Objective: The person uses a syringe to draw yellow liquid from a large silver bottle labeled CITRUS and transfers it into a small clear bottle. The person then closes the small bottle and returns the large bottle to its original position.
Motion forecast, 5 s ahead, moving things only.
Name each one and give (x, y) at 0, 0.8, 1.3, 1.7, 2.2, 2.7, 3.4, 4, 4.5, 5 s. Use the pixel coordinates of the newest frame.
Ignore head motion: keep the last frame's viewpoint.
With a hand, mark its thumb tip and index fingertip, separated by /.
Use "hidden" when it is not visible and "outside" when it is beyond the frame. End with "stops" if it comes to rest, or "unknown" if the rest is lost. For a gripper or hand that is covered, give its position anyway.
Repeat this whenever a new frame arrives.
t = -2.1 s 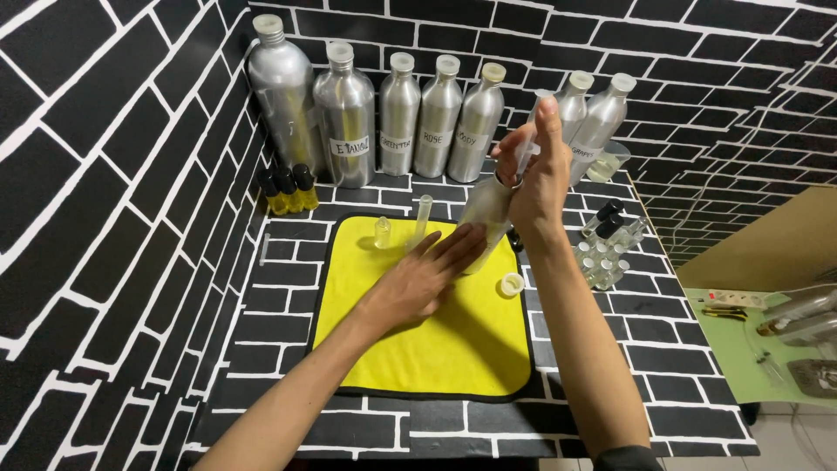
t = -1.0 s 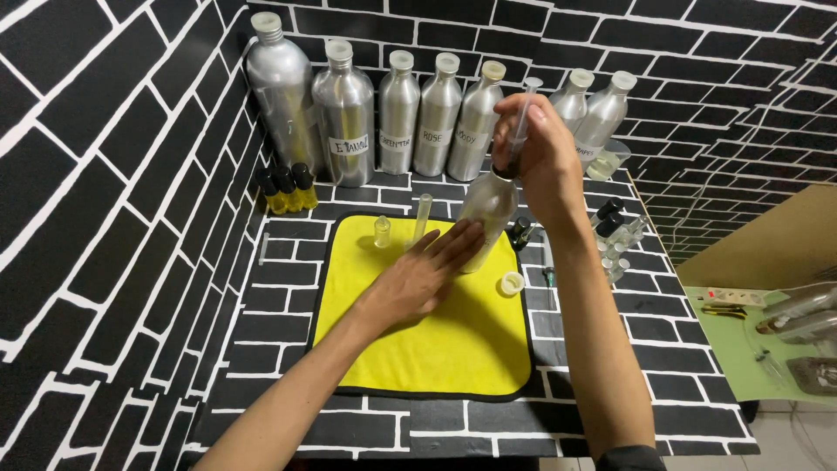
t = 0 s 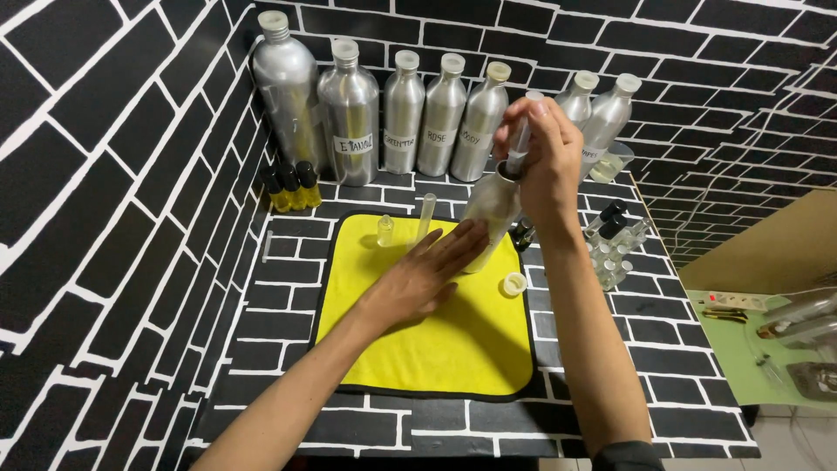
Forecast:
clear syringe with long tube: (521, 139) (527, 143) (530, 135) (532, 138) (537, 138) (531, 122) (566, 114) (712, 117) (787, 126) (739, 120)
left hand: (452, 283)/(487, 237) (453, 287)/(487, 236) (454, 286)/(487, 237) (454, 287)/(489, 238) (454, 289)/(487, 239) (455, 288)/(487, 238) (459, 284)/(488, 237) (464, 285)/(487, 237) (457, 279)/(484, 243) (438, 242)/(433, 199)
right hand: (532, 108)/(508, 119) (546, 100)/(524, 79) (546, 97)/(520, 94) (550, 100)/(521, 84) (560, 103)/(524, 90) (548, 103)/(515, 86) (559, 114)/(582, 53) (743, 91)/(813, 49) outside/(831, 84) unknown

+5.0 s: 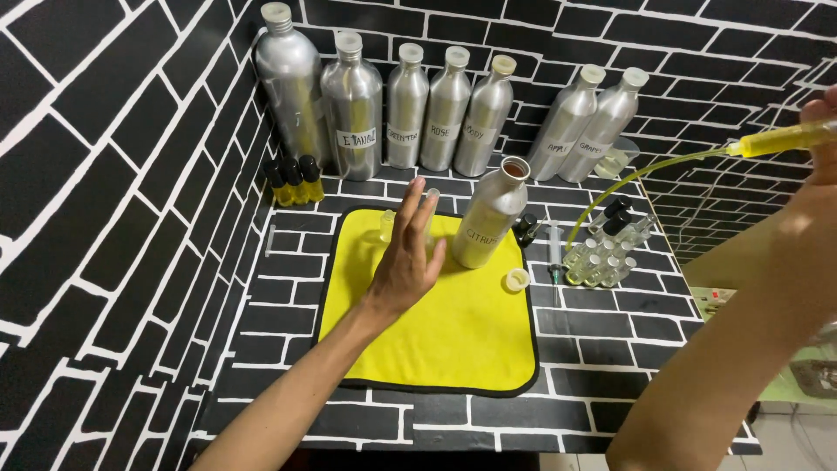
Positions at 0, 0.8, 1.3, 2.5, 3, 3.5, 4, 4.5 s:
clear syringe with long tube: (750, 117) (675, 107) (653, 107) (578, 131) (577, 137) (576, 139) (574, 143) (574, 145)
clear graduated cylinder: (429, 216) (450, 241) (449, 246) stops
left hand: (442, 238)/(437, 195) (449, 251)/(454, 229) (446, 255)/(457, 236) (425, 271)/(439, 257) (434, 275)/(438, 260) stops

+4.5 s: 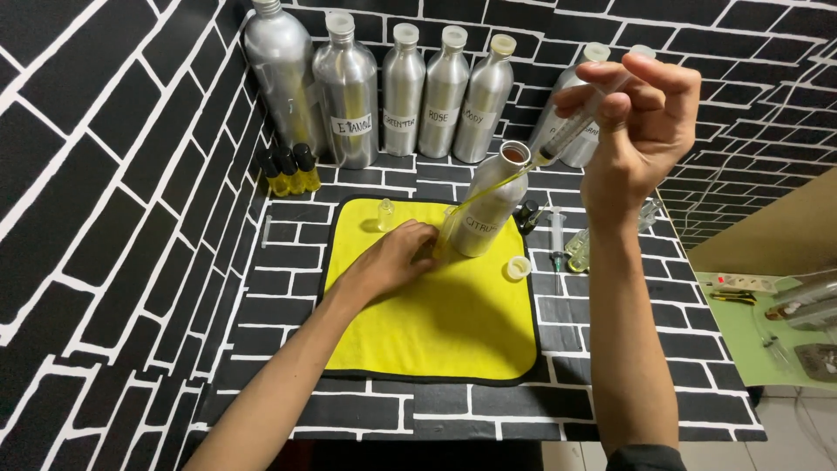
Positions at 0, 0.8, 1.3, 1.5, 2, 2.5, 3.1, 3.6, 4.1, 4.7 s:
clear syringe with long tube: (575, 124) (579, 126) (581, 126) (588, 126) (591, 126) (611, 123) (707, 114) (620, 151) (576, 190) (542, 207)
left hand: (435, 266)/(435, 250) (436, 265)/(434, 253) (437, 266)/(432, 253) (437, 266)/(433, 251) (438, 267)/(433, 251) (440, 266)/(433, 250) (439, 265)/(436, 245) (440, 262)/(439, 239) (436, 257)/(440, 232) (430, 255)/(438, 217)
right hand: (617, 89)/(630, 72) (626, 94)/(633, 79) (628, 96)/(630, 80) (627, 96)/(628, 80) (635, 91)/(636, 78) (674, 86)/(677, 68) (812, 63)/(806, 38) (619, 104)/(630, 103) (570, 171)/(582, 161) (563, 179)/(568, 168)

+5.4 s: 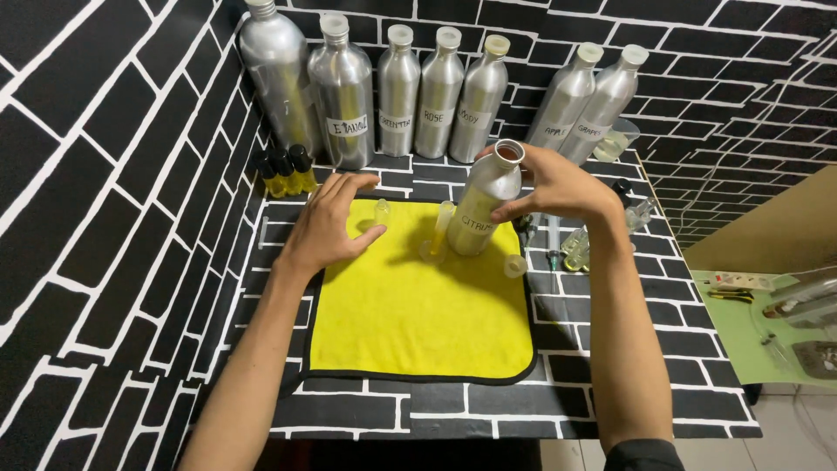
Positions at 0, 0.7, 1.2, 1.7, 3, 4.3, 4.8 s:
silver bottle labeled CITRUS: (485, 200) (512, 158) (508, 152) stops
clear graduated cylinder: (439, 232) (439, 232) (439, 232) (439, 232) (463, 211) (474, 202) (475, 201)
small clear glass bottle: (381, 216) (377, 215) (378, 215) (380, 216) (421, 229) stops
left hand: (381, 228)/(379, 180) (382, 238)/(381, 204) (386, 232)/(382, 205) (388, 230)/(382, 207) (427, 246)/(425, 221) stops
right hand: (491, 225)/(482, 161) (499, 172)/(523, 114) (497, 167)/(518, 111) (509, 171)/(530, 139) (454, 214)/(443, 207) (463, 208)/(448, 205) (464, 208)/(447, 204)

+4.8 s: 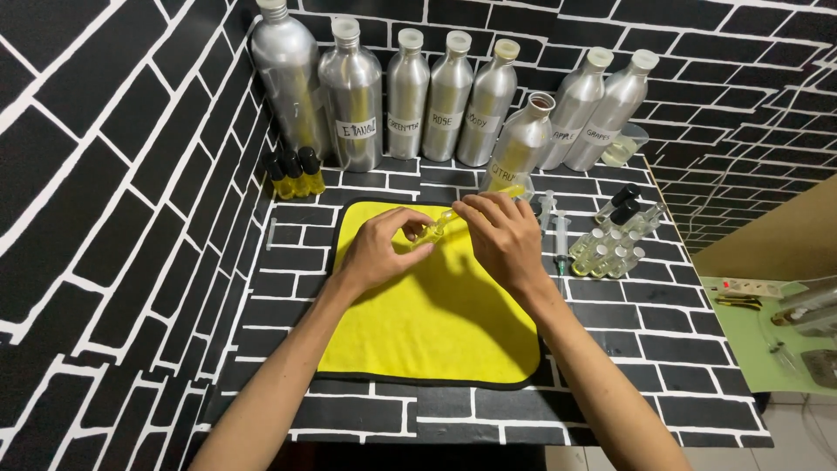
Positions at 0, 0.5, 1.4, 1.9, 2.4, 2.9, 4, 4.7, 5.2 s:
silver bottle labeled CITRUS: (519, 152) (519, 152) (519, 152) (519, 152) (519, 152) (519, 152) (519, 152) (513, 159) (501, 194)
clear graduated cylinder: (483, 203) (484, 201) (485, 199) (486, 193) (486, 188) (461, 215) (435, 206) stops
small clear glass bottle: (429, 234) (429, 235) (430, 235) (430, 238) (433, 242) (394, 220) (383, 219) stops
left hand: (433, 249)/(432, 226) (434, 248)/(433, 226) (434, 250)/(433, 226) (430, 252)/(435, 229) (438, 258)/(438, 231) (402, 237)/(396, 212) (398, 235)/(384, 202) (447, 270)/(452, 250) (452, 279)/(467, 245)
right hand: (471, 210)/(455, 206) (472, 210)/(454, 206) (474, 211)/(454, 206) (475, 211)/(454, 211) (466, 218)/(448, 220) (461, 212)/(471, 188) (465, 187)/(494, 159) (493, 176)/(539, 139) (486, 224)/(515, 163)

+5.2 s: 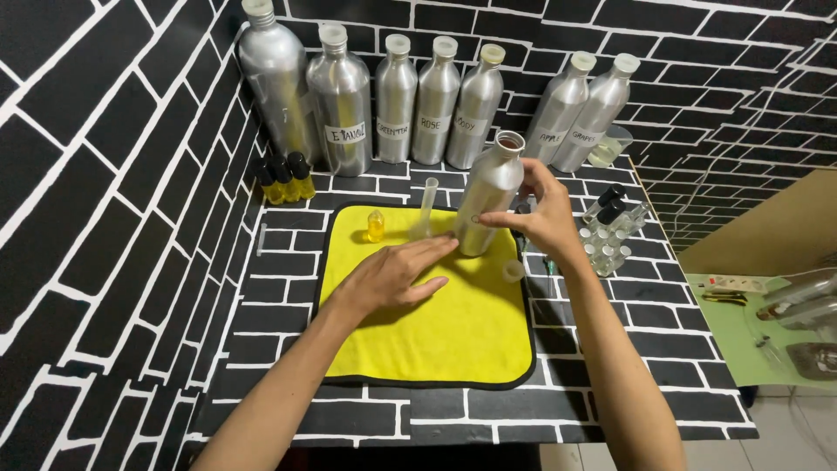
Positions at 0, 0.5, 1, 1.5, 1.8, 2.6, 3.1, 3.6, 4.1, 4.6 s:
white screw cap: (513, 271) (513, 271) (511, 269) (551, 198) (553, 148) (515, 151) stops
left hand: (444, 282)/(458, 247) (450, 283)/(466, 243) (450, 284)/(465, 244) (451, 283)/(466, 243) (450, 283)/(465, 247) (455, 291)/(469, 249) (454, 291)/(470, 247) (453, 290)/(468, 248) (452, 291)/(470, 249) (458, 277)/(484, 237)
right hand: (475, 226)/(503, 166) (511, 254)/(519, 202) (518, 285)/(512, 261) (552, 219)/(553, 200) (550, 164)/(561, 129) (513, 159)/(504, 130) (513, 163)/(503, 134) (511, 164)/(502, 136) (515, 164)/(505, 138) (510, 166)/(512, 136)

